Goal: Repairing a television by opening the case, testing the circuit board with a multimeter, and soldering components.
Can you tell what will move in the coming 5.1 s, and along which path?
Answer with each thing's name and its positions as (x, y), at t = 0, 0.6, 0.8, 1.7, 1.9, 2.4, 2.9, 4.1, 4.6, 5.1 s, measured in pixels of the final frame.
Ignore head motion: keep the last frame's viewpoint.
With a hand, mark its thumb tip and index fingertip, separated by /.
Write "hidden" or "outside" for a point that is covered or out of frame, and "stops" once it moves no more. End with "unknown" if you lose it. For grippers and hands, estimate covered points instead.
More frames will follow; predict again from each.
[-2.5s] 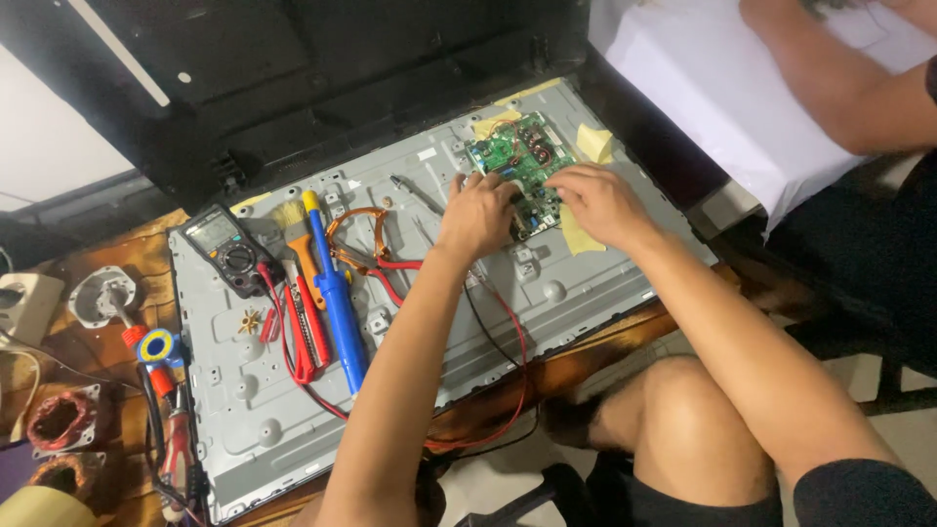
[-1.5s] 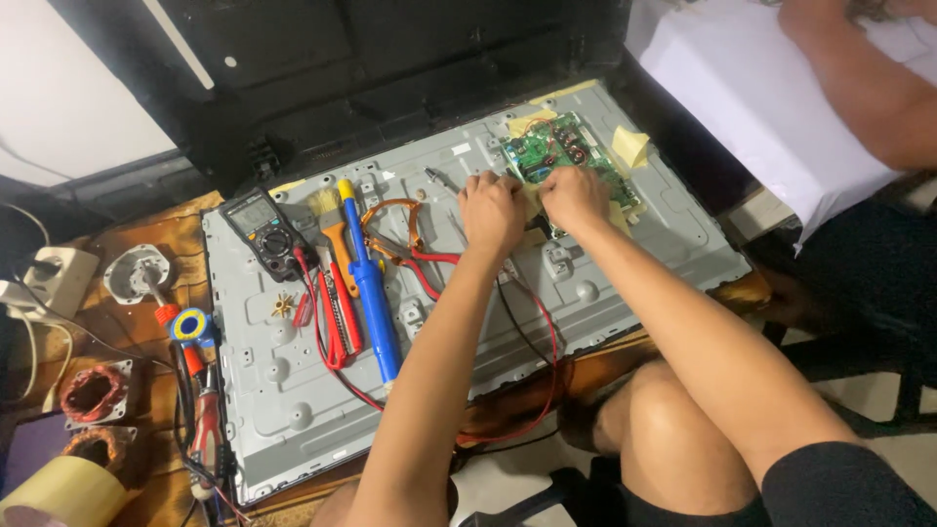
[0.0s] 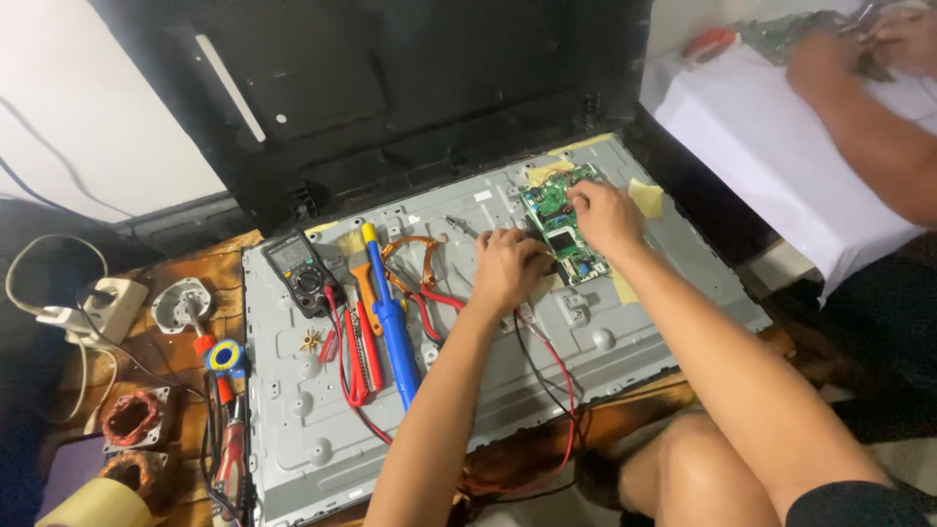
small piece of yellow masking tape: (543, 281) hidden hidden hidden hidden hidden hidden hidden hidden (547, 252)
left hand: (547, 262)/(543, 251) (544, 265)/(544, 244) (551, 259)/(551, 239) (554, 257)/(555, 243) (554, 256)/(555, 243) (556, 256)/(557, 243) (557, 255)/(557, 244) (559, 256)/(556, 247) (562, 254)/(555, 248) (520, 216)/(508, 216)
right hand: (574, 200)/(567, 198) (529, 182)/(537, 185) (525, 181)/(530, 188) (568, 140)/(571, 149) (584, 130)/(579, 144) (576, 169)/(569, 163) (579, 173)/(570, 163) (563, 166)/(566, 162) (577, 154)/(575, 151) (577, 108)/(575, 99)

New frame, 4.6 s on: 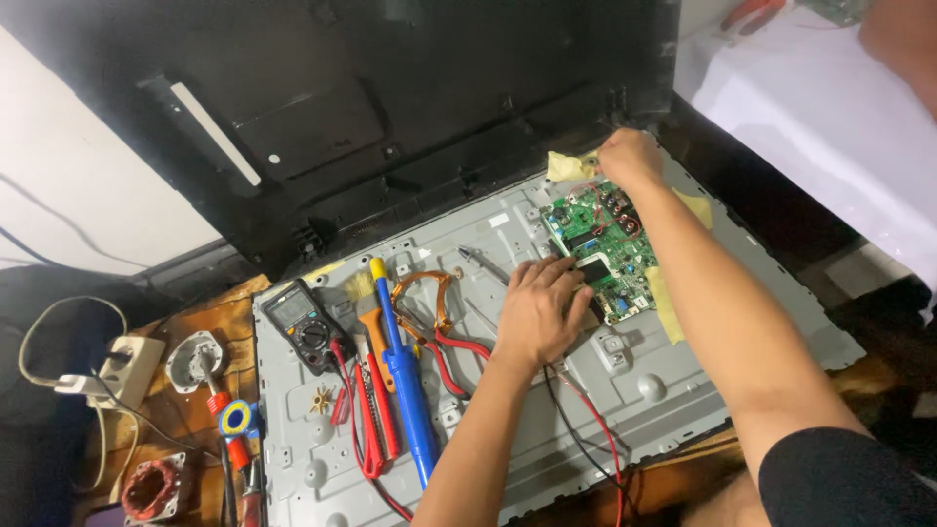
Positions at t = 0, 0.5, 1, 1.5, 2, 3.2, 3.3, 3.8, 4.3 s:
orange-handled soldering iron: (227, 426) (227, 426) (225, 422) (223, 418) (233, 406) (126, 409) (193, 384) (589, 211) (714, 162)
left hand: (592, 291)/(584, 282) (536, 261)/(524, 257) (178, 417)/(194, 406) (225, 427)/(225, 419) (237, 439)/(223, 434) (128, 451)/(154, 446) (204, 437)/(223, 424) (497, 467)/(482, 444) (410, 494)/(389, 485)
right hand: (602, 160)/(599, 157) (597, 117)/(594, 107) (482, 446)/(459, 414) (481, 383)/(466, 360) (491, 388)/(474, 364) (341, 512)/(291, 486) (326, 491)/(262, 457) (558, 235)/(571, 231) (723, 159)/(710, 136)

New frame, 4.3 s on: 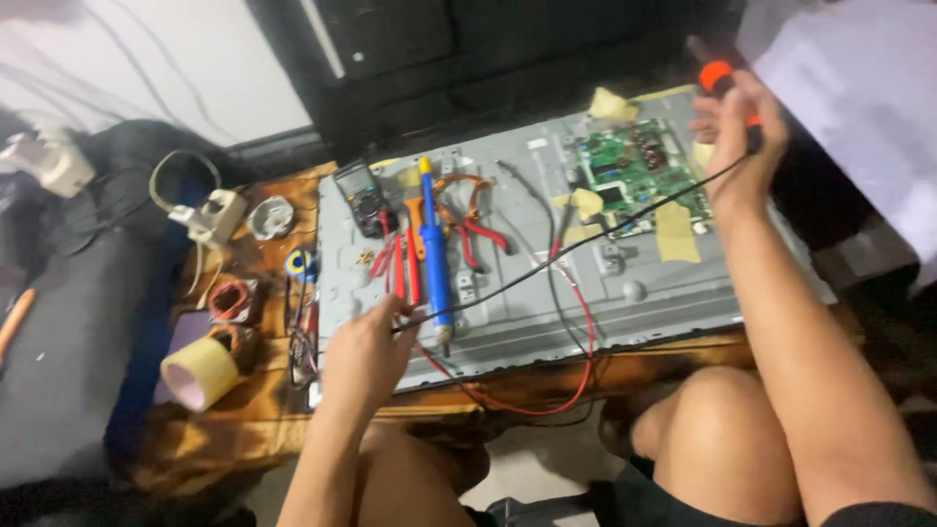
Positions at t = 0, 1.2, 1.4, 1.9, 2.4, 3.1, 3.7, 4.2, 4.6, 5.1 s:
orange-handled soldering iron: (731, 100) (692, 130) (688, 135) (707, 149) (689, 154) (669, 152) stops
left hand: (415, 324)/(400, 316) (551, 164)/(552, 157) (581, 130)/(593, 123) (588, 136)/(595, 129) (577, 124)/(581, 113) (587, 115)/(585, 107) (591, 126)/(589, 124) stops
right hand: (734, 91)/(733, 74) (682, 123)/(680, 118) (678, 127)/(675, 122) (700, 140)/(695, 133) (683, 145)/(680, 139) (660, 147)/(658, 141) stops

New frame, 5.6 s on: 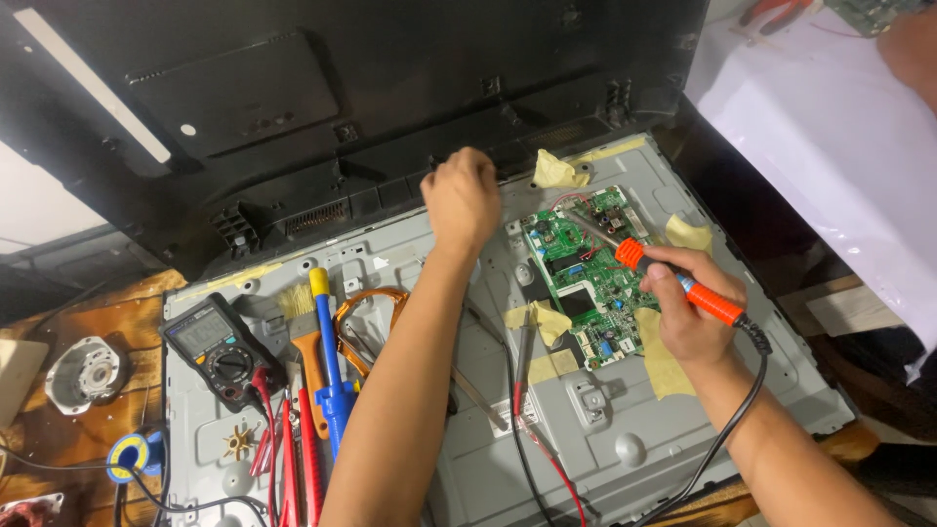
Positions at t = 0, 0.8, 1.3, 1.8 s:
left hand: (489, 173)/(487, 168) (494, 198)/(508, 180) (548, 205)/(539, 205) (540, 194)/(531, 202)

